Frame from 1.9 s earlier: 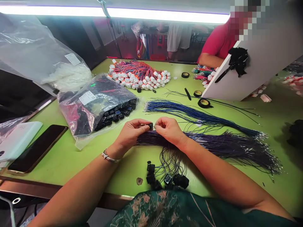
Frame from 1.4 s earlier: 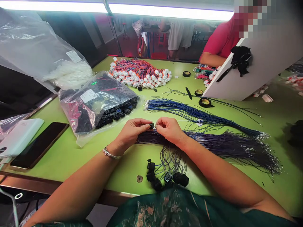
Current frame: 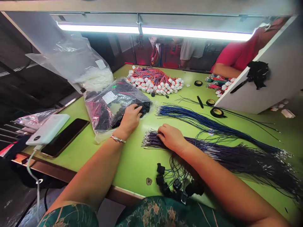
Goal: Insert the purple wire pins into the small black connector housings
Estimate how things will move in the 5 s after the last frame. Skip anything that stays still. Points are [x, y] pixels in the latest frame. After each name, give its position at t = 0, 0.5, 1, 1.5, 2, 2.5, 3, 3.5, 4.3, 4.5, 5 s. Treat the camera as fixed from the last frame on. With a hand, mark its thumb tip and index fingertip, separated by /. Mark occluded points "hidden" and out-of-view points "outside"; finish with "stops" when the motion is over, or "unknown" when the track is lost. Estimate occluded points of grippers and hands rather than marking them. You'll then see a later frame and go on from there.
purple wire with metal pin: hidden [160, 131] [161, 128] [171, 122] [167, 127] [166, 129] stops
left hand: [140, 112]/[142, 107] [142, 116]/[146, 113] [142, 115]/[144, 111] [163, 129]/[165, 125] [158, 120]/[158, 120] [158, 123]/[160, 122] [160, 125]/[160, 124] [160, 127]/[161, 124] [166, 130]/[164, 128] stops
right hand: [158, 134]/[159, 134] [161, 131]/[161, 133] [163, 129]/[164, 132] [171, 122]/[171, 125] [170, 128]/[168, 130] [167, 128]/[167, 132] [168, 128]/[168, 131] [167, 129]/[168, 132] [168, 131]/[169, 133] [168, 130]/[168, 130] [167, 131]/[167, 133]

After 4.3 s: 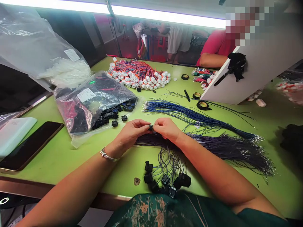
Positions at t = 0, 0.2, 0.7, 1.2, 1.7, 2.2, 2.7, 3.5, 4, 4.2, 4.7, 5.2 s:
small black connector housing: [151, 127] [149, 126] [150, 128] [150, 136] [149, 125] [150, 124] [150, 125] [153, 128] [153, 127] [154, 128] [155, 129] hidden
purple wire with metal pin: [153, 128] [152, 127] [152, 128] [153, 136] [152, 127] [152, 128] [153, 127] [155, 130] [156, 130] [156, 131] [158, 131] hidden
blue wire with metal pin: hidden hidden hidden [149, 112] [157, 123] [152, 133] [155, 128] [156, 129] [156, 128] [157, 128] [160, 128] hidden
left hand: [151, 127]/[150, 125] [150, 125]/[149, 123] [151, 127]/[149, 125] [152, 136]/[152, 134] [148, 126]/[147, 122] [150, 125]/[148, 121] [149, 125]/[148, 121] [152, 129]/[152, 124] [153, 129]/[152, 124] [154, 130]/[153, 125] [156, 131]/[156, 127] [168, 161]/[175, 162]
right hand: [154, 128]/[155, 130] [155, 127]/[154, 127] [153, 128]/[154, 130] [150, 114]/[150, 115] [159, 122]/[159, 124] [155, 132]/[156, 134] [159, 126]/[159, 129] [159, 129]/[159, 131] [158, 129]/[158, 129] [158, 129]/[158, 131] [163, 129]/[164, 130] [152, 129]/[151, 131]

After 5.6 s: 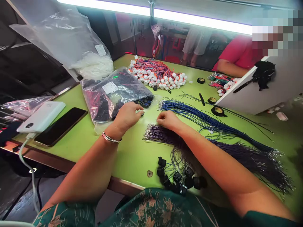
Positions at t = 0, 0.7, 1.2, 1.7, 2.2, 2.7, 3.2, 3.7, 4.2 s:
small black connector housing: [142, 113] [143, 110] [144, 109] [156, 114] [156, 114] [164, 122] stops
purple wire with metal pin: hidden hidden hidden [162, 143] [159, 135] [172, 121] [170, 126] stops
left hand: [143, 111]/[143, 111] [155, 121]/[154, 122] [148, 111]/[149, 107] [159, 114]/[158, 111] [158, 112]/[158, 110] [164, 119]/[165, 118] [164, 121]/[166, 119] [167, 123]/[165, 119] [165, 121]/[166, 119]
right hand: [158, 121]/[158, 122] [171, 117]/[172, 119] [175, 115]/[174, 118] [165, 143]/[165, 143] [160, 135]/[161, 138] [172, 120]/[170, 125] [172, 125]/[170, 129] [172, 127]/[171, 131] [172, 128]/[172, 130]

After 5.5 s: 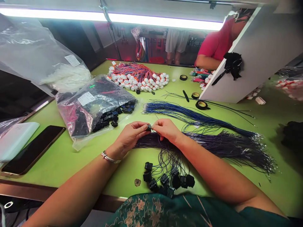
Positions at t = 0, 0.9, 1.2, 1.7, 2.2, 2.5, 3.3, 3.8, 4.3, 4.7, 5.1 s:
small black connector housing: [149, 128] [149, 129] [150, 130] [152, 138] [154, 137] [152, 135] [150, 127] [153, 129] [153, 129] [154, 130] [170, 161]
purple wire with metal pin: [153, 131] [152, 130] [152, 130] [157, 137] [157, 137] [155, 136] [153, 130] [156, 132] [156, 132] [156, 134] hidden
blue wire with metal pin: hidden hidden hidden hidden [147, 111] [150, 110] [155, 128] [157, 131] [156, 129] [155, 130] hidden
left hand: [149, 126]/[148, 125] [150, 127]/[147, 126] [151, 127]/[149, 127] [153, 137]/[156, 131] [154, 133]/[153, 124] [152, 135]/[155, 130] [150, 127]/[149, 122] [152, 130]/[153, 126] [152, 129]/[151, 126] [152, 130]/[152, 127] [167, 163]/[173, 162]
right hand: [153, 128]/[154, 130] [155, 129]/[154, 131] [154, 131]/[154, 132] [158, 125]/[156, 128] [149, 112]/[149, 113] [152, 110]/[151, 113] [159, 129]/[157, 132] [160, 131]/[158, 134] [158, 130]/[157, 131] [157, 131]/[156, 133] [159, 128]/[160, 130]

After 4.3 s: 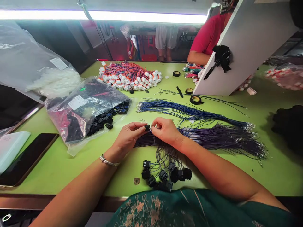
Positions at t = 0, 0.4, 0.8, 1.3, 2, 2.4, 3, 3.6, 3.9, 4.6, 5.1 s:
small black connector housing: [148, 127] [148, 129] [164, 157] hidden hidden hidden hidden hidden hidden hidden hidden
small black connector housing: [109, 125] [109, 125] [109, 125] [115, 122] [126, 117] [136, 122] [137, 124] [142, 127] stops
purple wire with metal pin: hidden hidden hidden [149, 132] [144, 133] [139, 134] [146, 127] [148, 127] stops
left hand: [146, 128]/[145, 125] [147, 129]/[147, 125] [162, 159]/[167, 158] [118, 121]/[119, 124] [129, 122]/[128, 113] [135, 123]/[140, 117] [135, 121]/[137, 124] [141, 127]/[141, 121] stops
right hand: [153, 128]/[152, 129] [152, 129]/[151, 131] [153, 126]/[155, 128] [150, 133]/[151, 135] [147, 133]/[147, 135] [143, 134]/[143, 138] [147, 125]/[148, 129] [148, 124]/[149, 128] [149, 124]/[150, 129] [149, 125]/[150, 129] [149, 127]/[148, 131]

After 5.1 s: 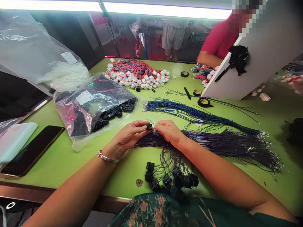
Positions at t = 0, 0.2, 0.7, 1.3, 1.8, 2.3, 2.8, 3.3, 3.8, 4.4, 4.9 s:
blue wire with metal pin: hidden hidden hidden hidden hidden hidden [173, 111] [170, 116] [140, 112] [155, 127] [155, 127]
right hand: [155, 127]/[155, 132] [155, 128]/[156, 133] [154, 128]/[155, 132] [154, 126]/[155, 129] [154, 126]/[155, 130] [154, 128]/[155, 131] [172, 113]/[174, 111] [172, 115]/[172, 117] [140, 112]/[140, 114] [158, 125]/[155, 127] [158, 126]/[158, 131]

